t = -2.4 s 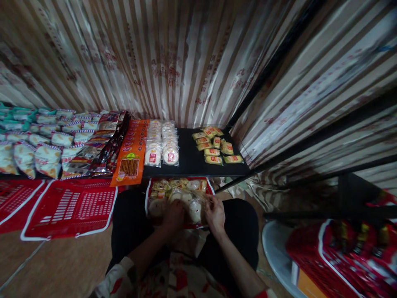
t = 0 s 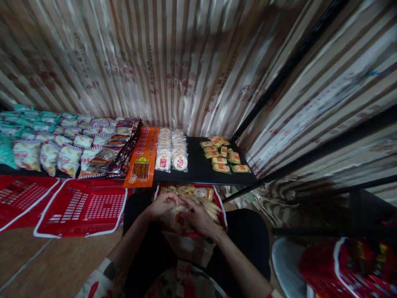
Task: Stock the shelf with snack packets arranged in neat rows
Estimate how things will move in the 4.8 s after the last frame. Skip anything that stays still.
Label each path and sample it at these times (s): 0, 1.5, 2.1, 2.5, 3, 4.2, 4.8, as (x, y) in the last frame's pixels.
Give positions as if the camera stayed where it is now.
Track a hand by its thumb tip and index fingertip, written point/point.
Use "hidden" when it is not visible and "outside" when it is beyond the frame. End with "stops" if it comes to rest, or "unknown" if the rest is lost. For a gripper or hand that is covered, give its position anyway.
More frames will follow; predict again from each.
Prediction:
white round rice cracker packet: (179, 214) (167, 172) (165, 167) (165, 166) (166, 163) stops
left hand: (181, 203)/(178, 206) (171, 186)/(169, 174) (169, 181)/(168, 169) (171, 178)/(168, 168) (169, 176)/(168, 165) (169, 175)/(168, 166) (171, 205)/(173, 200)
right hand: (183, 214)/(180, 197) (172, 171)/(173, 172) (172, 169)/(172, 166) (183, 166)/(181, 160) (183, 167)/(182, 161) (182, 168)/(182, 161) (186, 189)/(182, 182)

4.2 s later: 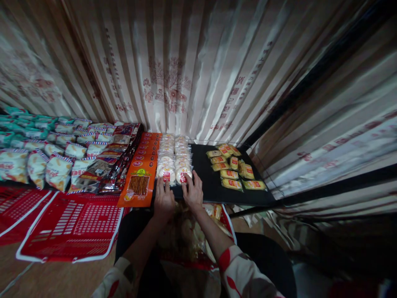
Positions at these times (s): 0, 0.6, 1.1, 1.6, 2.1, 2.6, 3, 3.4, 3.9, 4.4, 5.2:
white round rice cracker packet: hidden hidden hidden (178, 238) (183, 227) (182, 225) (187, 223) (189, 200) (185, 184) (184, 183) (184, 180)
left hand: (170, 191)/(169, 180) (171, 228)/(174, 221) (170, 239)/(170, 230) (178, 240)/(175, 239) (175, 219)/(174, 209) (179, 220)/(177, 210) (182, 216)/(181, 201) (181, 204)/(178, 189) (178, 202)/(179, 189) (175, 198)/(175, 187) (173, 197)/(170, 185)
right hand: (185, 184)/(185, 174) (189, 211)/(185, 201) (189, 242)/(183, 233) (181, 243)/(178, 233) (191, 230)/(190, 227) (190, 231)/(190, 225) (194, 219)/(192, 214) (195, 196)/(195, 195) (191, 180)/(191, 180) (190, 181)/(195, 172) (185, 187)/(183, 180)

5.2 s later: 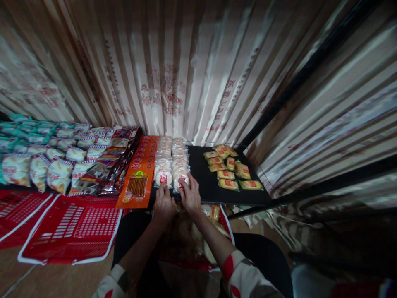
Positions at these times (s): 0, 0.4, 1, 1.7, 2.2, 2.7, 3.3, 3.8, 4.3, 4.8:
white round rice cracker packet: hidden hidden hidden hidden (211, 253) (213, 256) (215, 242) (198, 233) (169, 199) (164, 187)
left hand: (170, 198)/(167, 187) (170, 198)/(168, 186) (171, 198)/(168, 186) (179, 222)/(183, 216) (194, 246)/(198, 246) (195, 255)/(200, 254) (198, 246)/(194, 226) (187, 226)/(186, 224) (162, 196)/(156, 187) (164, 197)/(161, 186)
right hand: (182, 189)/(179, 182) (181, 185)/(179, 179) (181, 184)/(179, 178) (203, 218)/(200, 209) (213, 236)/(213, 226) (224, 238)/(218, 232) (226, 231)/(219, 229) (208, 231)/(204, 230) (177, 198)/(176, 202) (171, 187)/(170, 193)

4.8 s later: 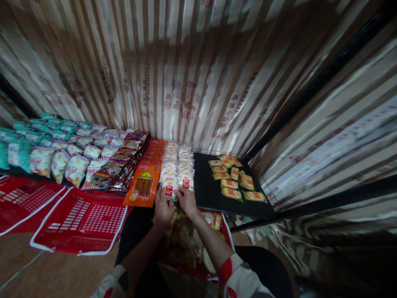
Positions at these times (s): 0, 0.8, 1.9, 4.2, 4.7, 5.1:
white round rice cracker packet: hidden hidden hidden (194, 226) (190, 223) (186, 232)
left hand: (169, 199)/(166, 188) (171, 193)/(166, 181) (173, 188)/(169, 178) (186, 225)/(183, 225) unknown
right hand: (176, 190)/(174, 196) (189, 190)/(186, 180) (187, 190)/(187, 181) (203, 227)/(204, 231) (198, 230)/(195, 230) (192, 231)/(192, 218)

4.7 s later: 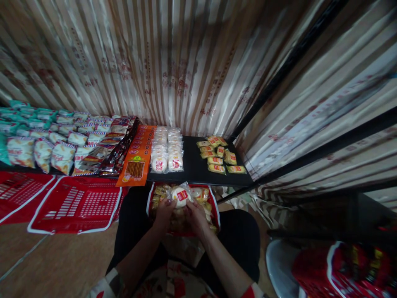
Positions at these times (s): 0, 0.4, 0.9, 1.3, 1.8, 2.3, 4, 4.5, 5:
white round rice cracker packet: (181, 196) (177, 203) (179, 177) (177, 171) (176, 168) (176, 167) stops
white round rice cracker packet: hidden hidden hidden hidden hidden hidden (178, 210) (177, 210) (178, 202)
right hand: (188, 199)/(185, 201) (182, 200)/(182, 191) (183, 175)/(182, 176) (180, 169)/(180, 168) (180, 166)/(182, 162) (178, 172)/(177, 163) (184, 214)/(180, 206) (183, 213)/(178, 207) (181, 198)/(180, 196)

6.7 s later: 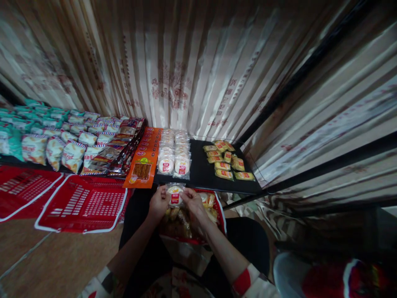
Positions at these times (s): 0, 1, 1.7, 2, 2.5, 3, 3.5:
white round rice cracker packet: (174, 195) (165, 174) (166, 168) stops
left hand: (170, 194)/(168, 188) (170, 178)/(159, 167) (170, 175)/(160, 163) (170, 173)/(161, 161) stops
right hand: (179, 193)/(180, 192) (170, 174)/(169, 173) (184, 174)/(184, 166) stops

